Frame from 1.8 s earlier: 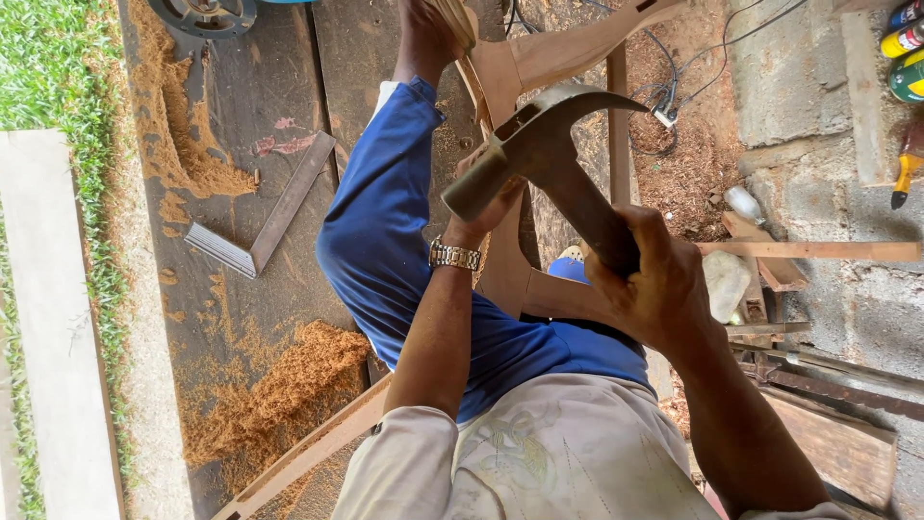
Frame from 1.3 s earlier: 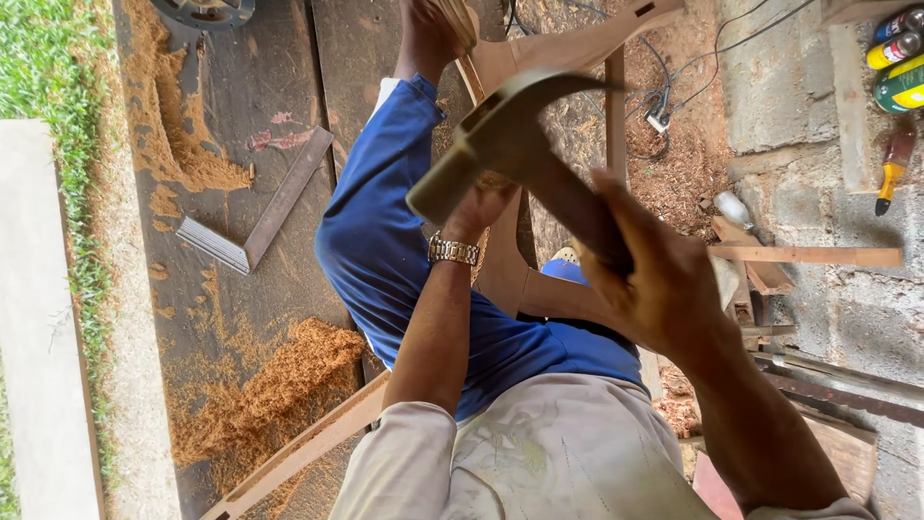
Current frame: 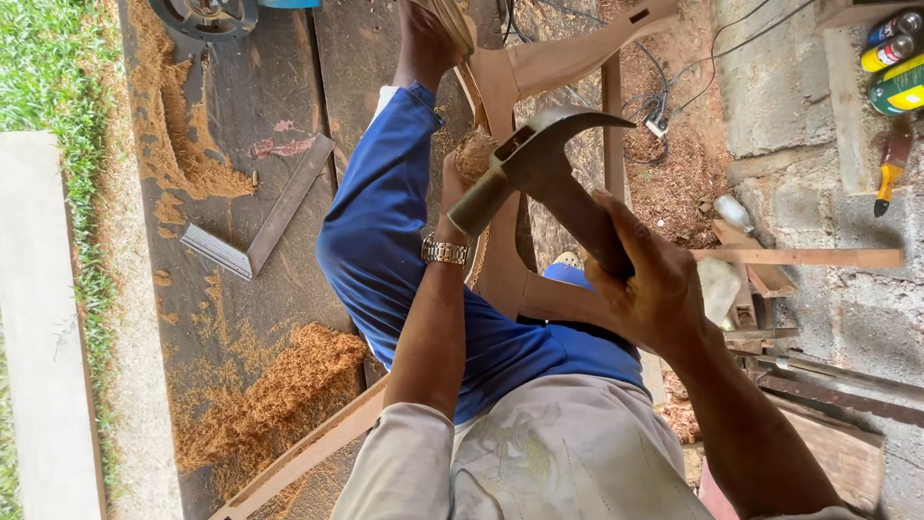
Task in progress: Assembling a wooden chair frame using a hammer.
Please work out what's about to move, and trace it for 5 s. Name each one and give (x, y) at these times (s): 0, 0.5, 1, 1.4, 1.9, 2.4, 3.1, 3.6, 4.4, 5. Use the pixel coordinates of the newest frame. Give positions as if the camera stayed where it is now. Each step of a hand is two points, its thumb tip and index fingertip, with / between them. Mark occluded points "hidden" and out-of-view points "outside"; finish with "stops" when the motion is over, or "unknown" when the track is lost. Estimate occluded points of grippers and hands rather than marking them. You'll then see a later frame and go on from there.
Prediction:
claw hammer: (560, 191) (563, 189) (561, 188) (552, 197) (522, 194) (518, 196) (540, 155) (527, 174) (567, 207) (571, 204)
wooden-handled chisel: (474, 156) (475, 158) (475, 162) (476, 178) (478, 197) (480, 191) (483, 183) (483, 196) (473, 180) (477, 179)
left hand: (461, 152)/(498, 150) (493, 166)/(495, 150) (511, 185)/(487, 157) (527, 198)/(513, 175) (515, 198)/(508, 175) (517, 189)/(505, 173) (513, 189)/(499, 165) (515, 195)/(501, 174) (498, 171)/(490, 177) (505, 190)/(489, 165)
right hand: (595, 259)/(606, 193) (597, 254)/(608, 190) (591, 257)/(607, 191) (594, 259)/(604, 192) (586, 267)/(587, 183) (577, 253)/(559, 181) (596, 235)/(608, 151) (592, 245)/(586, 168) (597, 262)/(618, 231) (599, 259)/(620, 232)

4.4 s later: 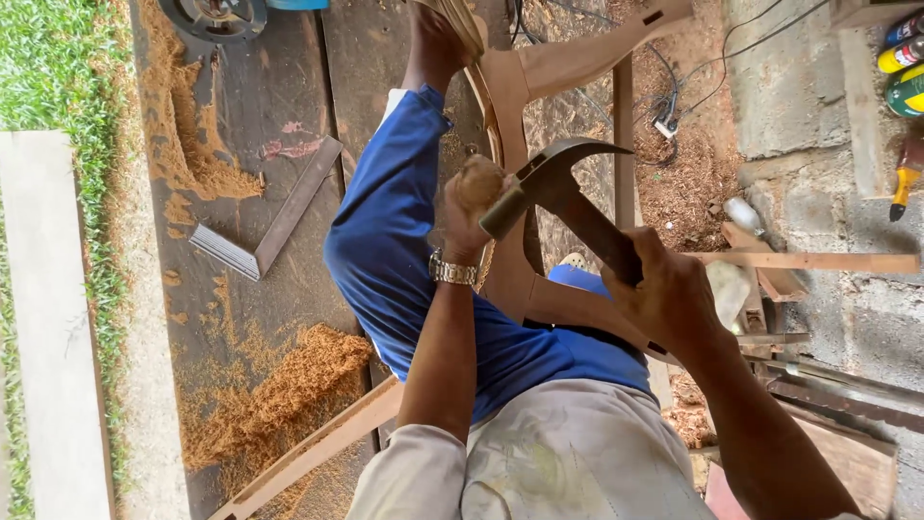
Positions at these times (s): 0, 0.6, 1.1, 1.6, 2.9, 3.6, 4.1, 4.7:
claw hammer: (575, 211) (579, 208) (559, 188) (543, 205) (558, 184) (581, 179) (551, 165) (598, 219)
wooden-handled chisel: (479, 182) (483, 180) hidden hidden (514, 176) (492, 146) (508, 158) (434, 163)
left hand: (504, 173)/(496, 179) (512, 192)/(496, 167) (536, 183)/(522, 173) (538, 190)/(520, 179) (543, 168)/(532, 154) (529, 155)/(515, 140) (542, 150)/(526, 135) (467, 142)/(460, 155)
right hand: (605, 267)/(626, 236) (607, 264)/(629, 237) (603, 247)/(614, 246) (592, 249)/(599, 215) (600, 229)/(616, 205) (605, 236)/(623, 209) (582, 212)/(597, 181) (577, 263)/(590, 251)

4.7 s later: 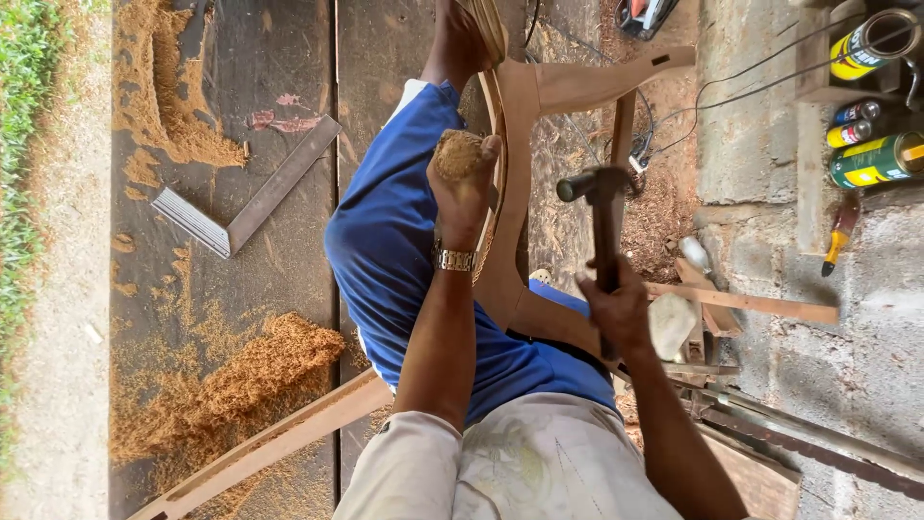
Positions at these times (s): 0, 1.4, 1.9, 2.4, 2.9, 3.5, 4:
claw hammer: (605, 238) (571, 284) (569, 285) (571, 282) (568, 285) (581, 305) (581, 299)
wooden-handled chisel: (459, 157) (455, 171) (445, 171) (462, 162) (470, 167) (242, 290) hidden
left hand: (497, 142)/(486, 154) (470, 143)/(464, 147) (467, 150)/(461, 155) (493, 151)/(486, 154) (495, 153)/(492, 157) (285, 282)/(261, 263) (383, 397)/(374, 382)
right hand: (579, 278)/(592, 268) (560, 322)/(578, 318) (559, 322)/(579, 318) (561, 320)/(583, 317) (557, 320)/(579, 313) (567, 338)/(586, 315) (571, 340)/(584, 311)

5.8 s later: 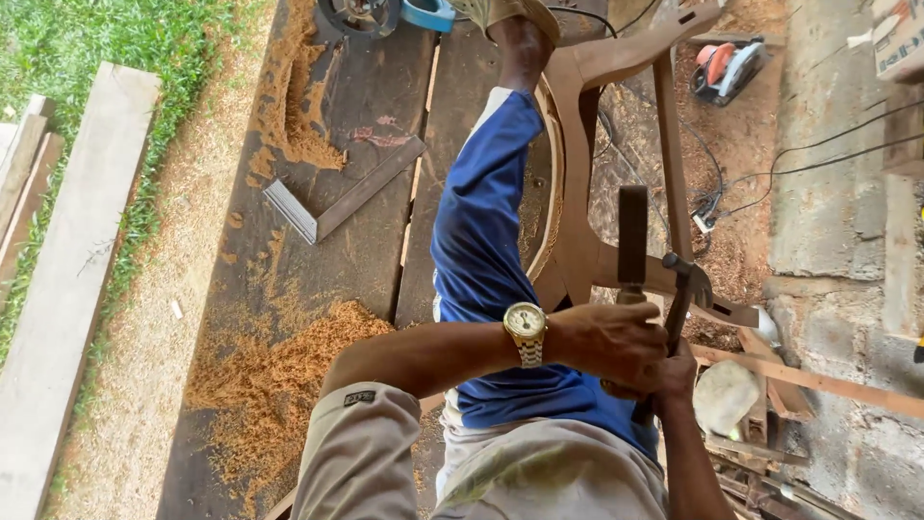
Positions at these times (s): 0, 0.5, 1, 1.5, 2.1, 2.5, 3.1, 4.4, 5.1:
claw hammer: (676, 315) (644, 294) (636, 296) (618, 267) (624, 259) (623, 271) (660, 293) (593, 300) (598, 295)
wooden-handled chisel: (631, 286) (660, 294) (663, 298) (652, 325) (622, 352) (522, 161) (558, 147) (563, 152) (567, 147)
left hand: (636, 366)/(636, 367) (635, 384)/(632, 370) (635, 387)/(635, 378) (659, 433)/(650, 424) (656, 401)/(692, 390) (564, 170)/(560, 138) (600, 151)/(585, 150) (609, 150)/(592, 149) (609, 147)/(594, 149)
right hand: (643, 338)/(653, 329) (631, 326)/(658, 329) (603, 334)/(660, 331) (588, 276)/(637, 284) (575, 278)/(610, 298) (599, 286)/(610, 294) (635, 313)/(650, 307) (590, 321)/(601, 313) (594, 313)/(603, 302)

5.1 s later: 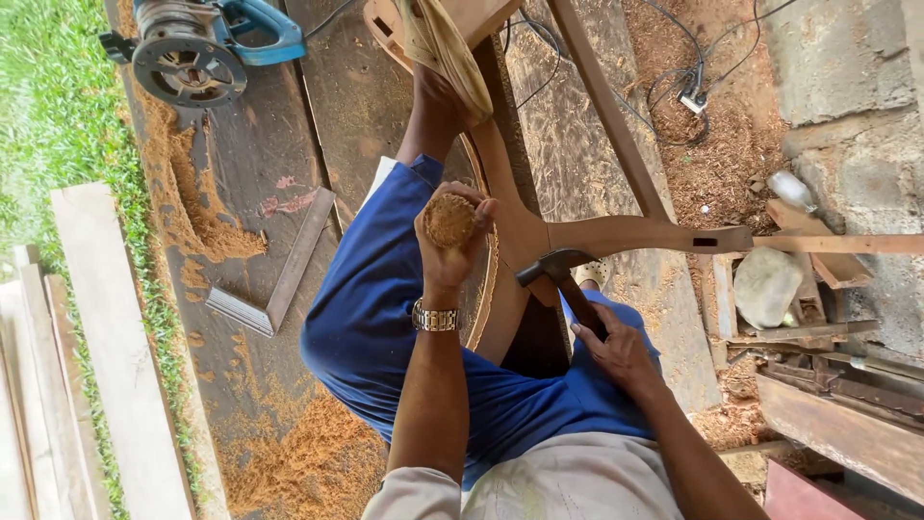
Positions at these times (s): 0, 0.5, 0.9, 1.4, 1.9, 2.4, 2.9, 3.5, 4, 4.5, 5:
claw hammer: (577, 300) (578, 300) (578, 300) (578, 300) (578, 300) (581, 299) (612, 265) (571, 260) (510, 251) (510, 246) (586, 273)
wooden-handled chisel: (450, 221) (452, 214) (451, 212) (448, 205) (451, 195) (464, 200) (472, 210) (465, 196) (477, 216) (480, 214) (477, 200)
left hand: (496, 203)/(482, 206) (497, 199)/(484, 202) (496, 198)/(486, 200) (493, 190)/(482, 194) (496, 182)/(484, 187) (508, 189)/(494, 193) (513, 197)/(493, 205) (505, 209)/(488, 193) (507, 206)/(485, 182) stops
right hand: (577, 327)/(587, 303) (578, 326)/(589, 300) (579, 328)/(590, 302) (579, 328)/(589, 303) (580, 328)/(589, 303) (579, 331)/(592, 307) (590, 308)/(618, 273) (563, 323)/(600, 278) (535, 306)/(546, 250) (543, 294)/(547, 240) (561, 308)/(585, 249)

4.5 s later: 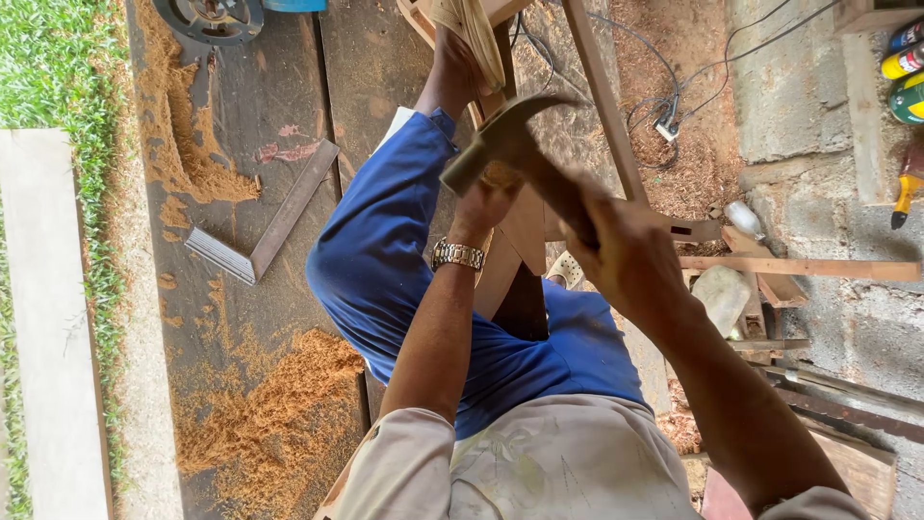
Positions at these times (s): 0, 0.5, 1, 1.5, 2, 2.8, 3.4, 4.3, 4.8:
claw hammer: (546, 176) (614, 200) (563, 188) (576, 192) (568, 188) (546, 186) (546, 186) (575, 182) (574, 180)
wooden-handled chisel: (500, 175) (497, 163) (485, 146) (482, 147) (481, 155) (499, 181) (501, 183) (485, 150) (488, 152)
left hand: (527, 170)/(508, 143) (525, 173)/(507, 147) (518, 164)/(494, 133) (514, 153)/(506, 142) (519, 167)/(499, 145) (523, 176)/(512, 151) (528, 178)/(518, 153) (520, 168)/(498, 143) (527, 173)/(514, 150)
right hand: (569, 227)/(583, 168) (586, 236)/(616, 177) (578, 246)/(596, 184) (591, 253)/(617, 190) (586, 253)/(612, 186) (574, 245)/(582, 180) (576, 242)/(581, 175) (589, 249)/(613, 181) (587, 248)/(613, 180)

